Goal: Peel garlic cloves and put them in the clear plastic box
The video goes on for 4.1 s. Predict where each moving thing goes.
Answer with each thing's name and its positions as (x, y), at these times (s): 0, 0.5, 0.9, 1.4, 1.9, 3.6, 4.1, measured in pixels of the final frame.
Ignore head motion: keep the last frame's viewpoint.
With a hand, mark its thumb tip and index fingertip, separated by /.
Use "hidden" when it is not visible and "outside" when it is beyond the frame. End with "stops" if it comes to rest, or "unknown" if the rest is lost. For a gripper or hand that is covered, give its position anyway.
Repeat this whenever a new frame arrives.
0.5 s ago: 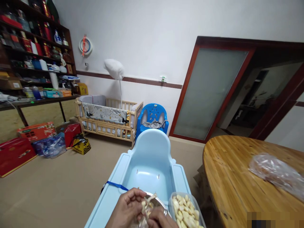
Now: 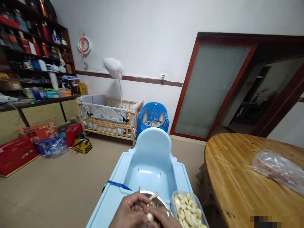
garlic clove: (150, 217) (166, 207) (194, 207) hidden hidden hidden hidden
left hand: (150, 220)/(149, 204) (142, 199)/(145, 201) (139, 196)/(143, 191) (138, 192)/(143, 184) outside/(125, 227) outside outside

